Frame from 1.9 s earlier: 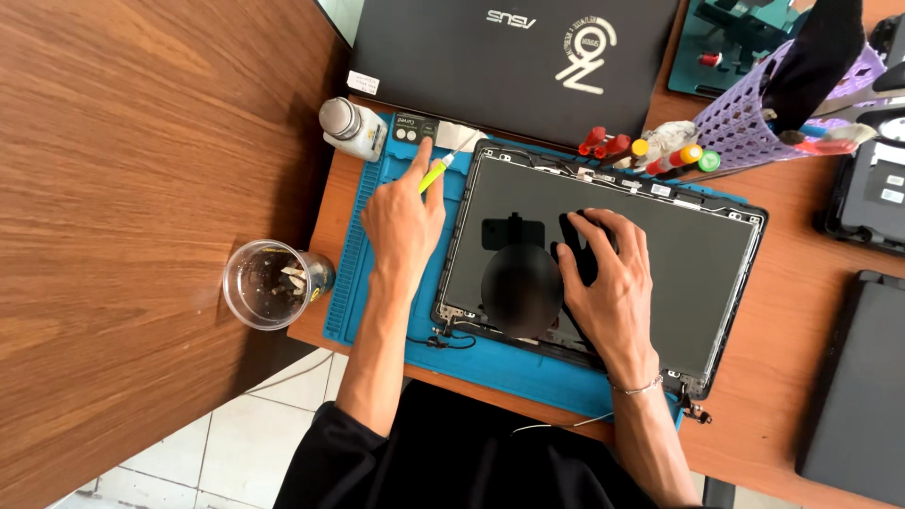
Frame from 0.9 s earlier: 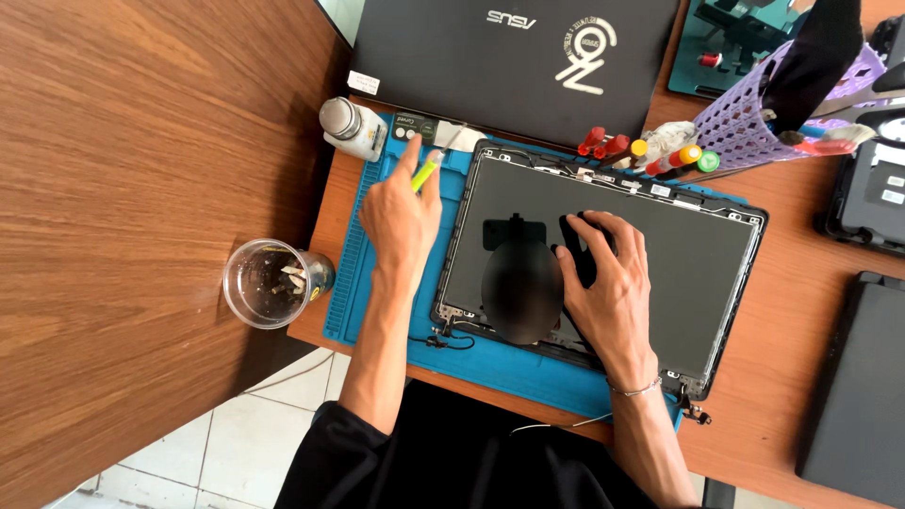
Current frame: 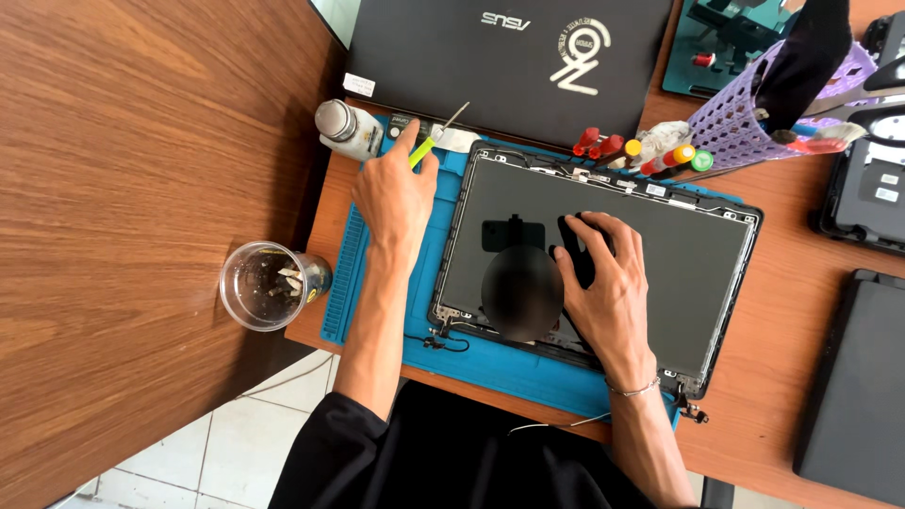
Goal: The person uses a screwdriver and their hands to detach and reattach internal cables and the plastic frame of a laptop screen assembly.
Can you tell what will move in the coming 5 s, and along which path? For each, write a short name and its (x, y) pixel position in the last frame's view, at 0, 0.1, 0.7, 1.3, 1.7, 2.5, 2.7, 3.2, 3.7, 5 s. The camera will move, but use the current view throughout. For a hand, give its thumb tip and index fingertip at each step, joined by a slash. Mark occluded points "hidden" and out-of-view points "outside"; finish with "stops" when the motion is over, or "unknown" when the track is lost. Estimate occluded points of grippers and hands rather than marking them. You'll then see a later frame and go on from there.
yellow-green precision screwdriver: (423, 148) (422, 147) (428, 148) (433, 163) (432, 165) (435, 183) (434, 186) (478, 244) (512, 250) (519, 199)
small black and clear plastic packet: (433, 134) (432, 133) (432, 135) (429, 137) (427, 136) (420, 139) (425, 144) (532, 258) (563, 260) outside
left hand: (429, 151)/(414, 120) (429, 152)/(413, 118) (431, 158)/(417, 120) (420, 157)/(418, 125) (415, 156)/(414, 126) (416, 162)/(418, 135) (418, 166)/(418, 140) (515, 257)/(517, 254) (546, 269)/(537, 261) (519, 208)/(526, 232)
right hand: (560, 252)/(569, 220) (560, 252)/(569, 220) (562, 253)/(570, 221) (563, 254)/(572, 221) (562, 253)/(572, 221) (563, 255)/(570, 222) (562, 256)/(571, 224) (539, 272)/(545, 242) (591, 243)/(593, 231) outside

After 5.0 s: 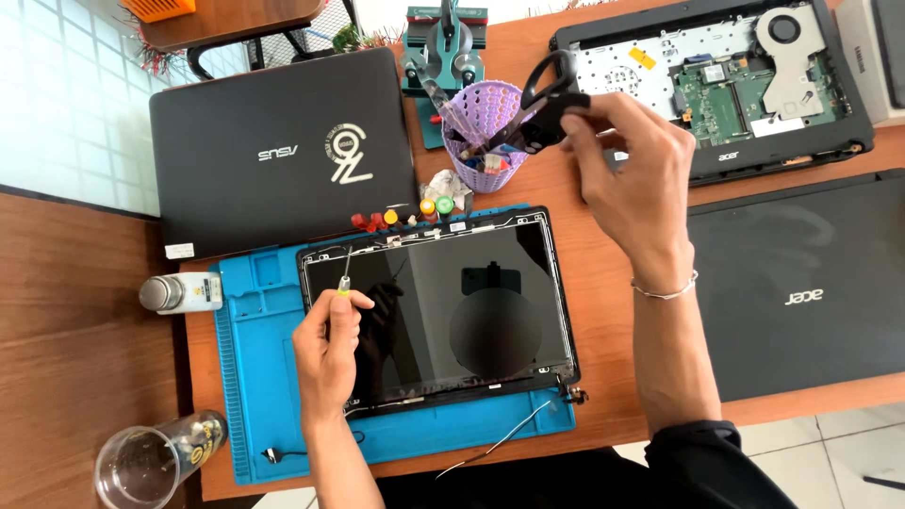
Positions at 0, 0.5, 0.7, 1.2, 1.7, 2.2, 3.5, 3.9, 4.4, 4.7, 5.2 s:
yellow-green precision screwdriver: (344, 288) (348, 290) (347, 290) (346, 292) (312, 322) (293, 341) (285, 342) (259, 376) (298, 425) (305, 422) hidden
small black and clear plastic packet: (544, 124) (517, 122) (502, 132) (501, 135) hidden hidden hidden hidden hidden hidden hidden
left hand: (342, 297)/(368, 309) (348, 296)/(370, 308) (347, 297)/(369, 308) (344, 298)/(368, 309) (309, 327)/(325, 334) (297, 340)/(300, 325) (286, 342)/(291, 333) (260, 384)/(252, 366) (299, 431)/(288, 440) (305, 429)/(294, 435) (316, 429)/(310, 418)
right hand: (571, 117)/(572, 116) (529, 128)/(526, 82) (527, 129)/(517, 111) (522, 162)/(525, 108) (487, 263)/(488, 255) (427, 319)/(419, 289) (362, 330)/(344, 281) (360, 385)/(327, 340) (353, 399)/(324, 364) (350, 400)/(326, 370) (349, 398)/(329, 372)

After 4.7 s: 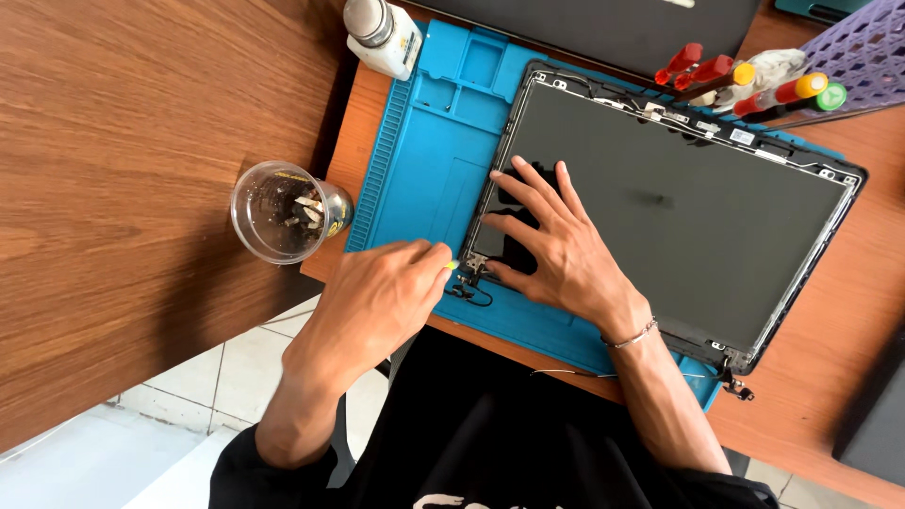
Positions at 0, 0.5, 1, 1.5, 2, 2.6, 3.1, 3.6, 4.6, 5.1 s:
yellow-green precision screwdriver: (450, 264) hidden hidden hidden hidden hidden hidden hidden (467, 263) (433, 255)
left hand: (447, 271)/(432, 270) (454, 278)/(455, 263) (451, 274)/(451, 275) (448, 259)/(455, 255) (468, 252)/(458, 248) (444, 269)/(452, 248) (459, 258)/(444, 253) (440, 273)/(443, 257) (457, 264)/(431, 266) (437, 264)/(411, 270)

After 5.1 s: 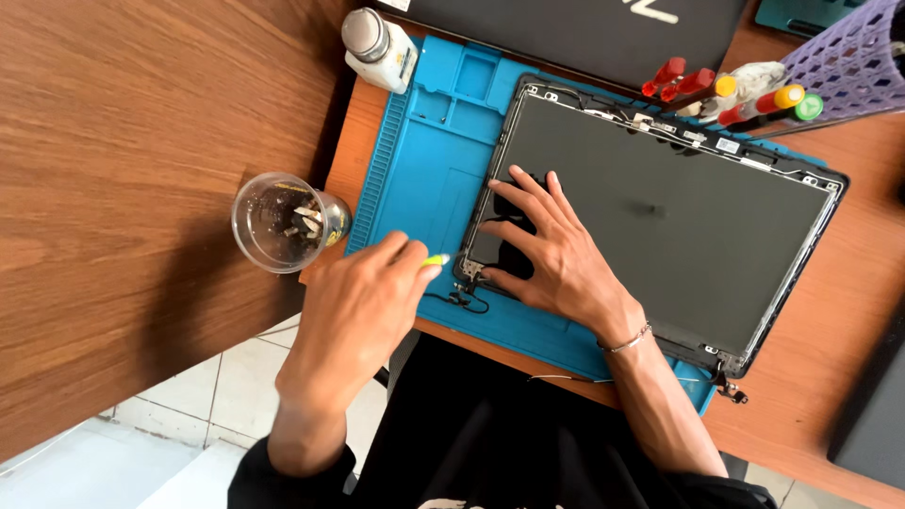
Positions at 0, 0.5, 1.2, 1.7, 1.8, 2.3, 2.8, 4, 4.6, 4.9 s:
yellow-green precision screwdriver: (433, 260) (418, 207) (437, 150) (436, 148) (437, 150) (441, 160) (472, 133) hidden hidden hidden
left hand: (436, 269)/(411, 275) (423, 219)/(415, 194) (437, 165)/(435, 138) (435, 166)/(433, 140) (434, 169)/(433, 141) (433, 173)/(434, 153) (473, 141)/(471, 130) (520, 75)/(536, 58) (522, 77)/(543, 50) (531, 67)/(543, 47)
right hand: (486, 273)/(481, 231) (488, 262)/(486, 223) (494, 156)/(489, 102) (485, 130)/(468, 93) (486, 129)/(469, 93) (519, 159)/(516, 99) (542, 170)/(556, 116) (545, 167)/(555, 108) stops

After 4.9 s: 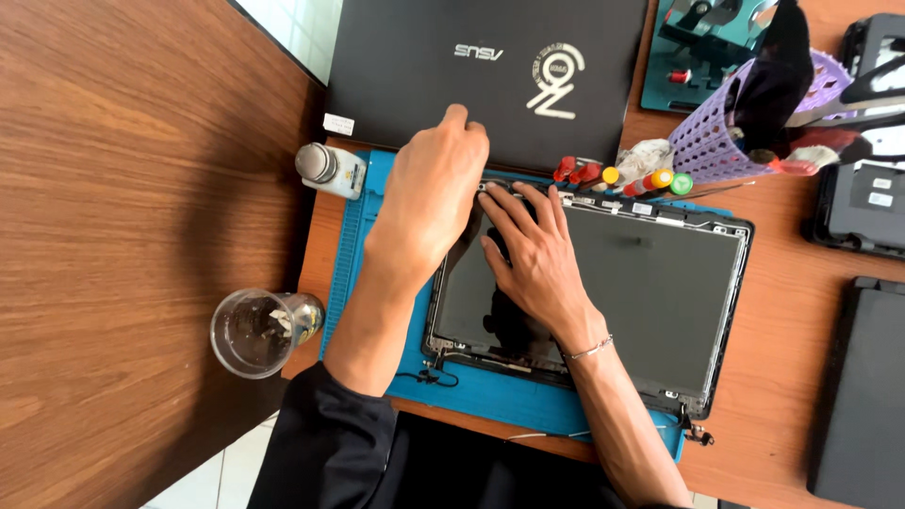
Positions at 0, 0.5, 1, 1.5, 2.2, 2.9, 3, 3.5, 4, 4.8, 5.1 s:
left hand: (456, 169)/(461, 154) (451, 175)/(461, 160) (462, 157)/(463, 144) (446, 172)/(461, 139) (442, 175)/(457, 145) (435, 177)/(448, 149) (455, 161)/(444, 157) (434, 175)/(441, 158) (447, 164)/(425, 167) (375, 161)/(371, 168) (375, 163)/(370, 167)
right hand: (486, 243)/(484, 194) (484, 243)/(482, 195) (483, 241)/(481, 193) (485, 240)/(483, 192) (490, 242)/(485, 193) (486, 228)/(474, 180) (485, 227)/(472, 182) (485, 227)/(471, 180) (483, 228)/(472, 184) (421, 198)/(423, 179) (407, 189)/(409, 178)

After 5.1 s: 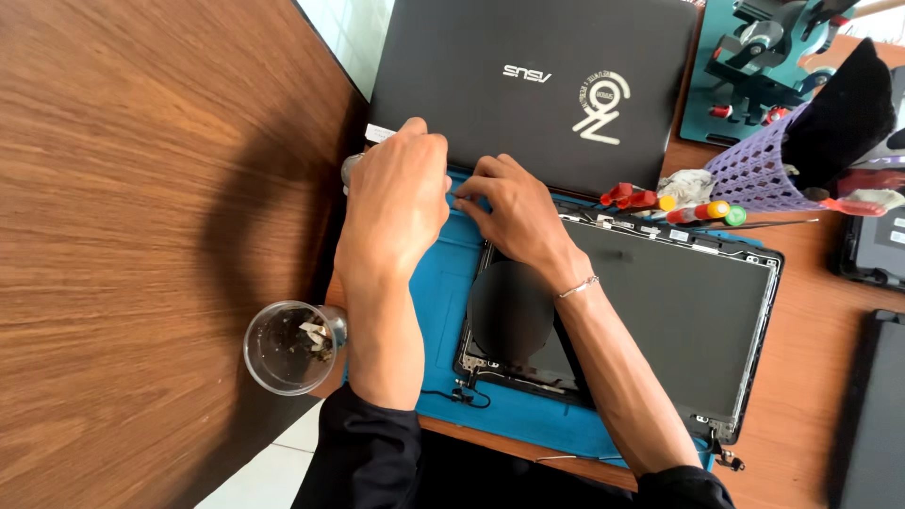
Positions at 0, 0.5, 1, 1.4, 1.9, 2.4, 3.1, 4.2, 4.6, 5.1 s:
yellow-green precision screwdriver: hidden hidden (457, 216) (443, 290) (427, 298) (424, 299) stops
left hand: (432, 179)/(427, 183) (442, 173)/(422, 177) (457, 217)/(437, 229) (443, 298)/(433, 299) (430, 306)/(418, 307) (431, 320)/(415, 305) (474, 344)/(467, 339) (463, 383)/(460, 380) (470, 391)/(466, 387) (467, 373)/(471, 377)
right hand: (456, 206)/(458, 195) (482, 203)/(476, 185) (497, 250)/(509, 201) (497, 249)/(509, 204) (501, 233)/(517, 201) (506, 204)/(520, 198) (510, 203)/(517, 200) (507, 191)/(499, 198) (507, 191)/(499, 200) (504, 207)/(494, 197)

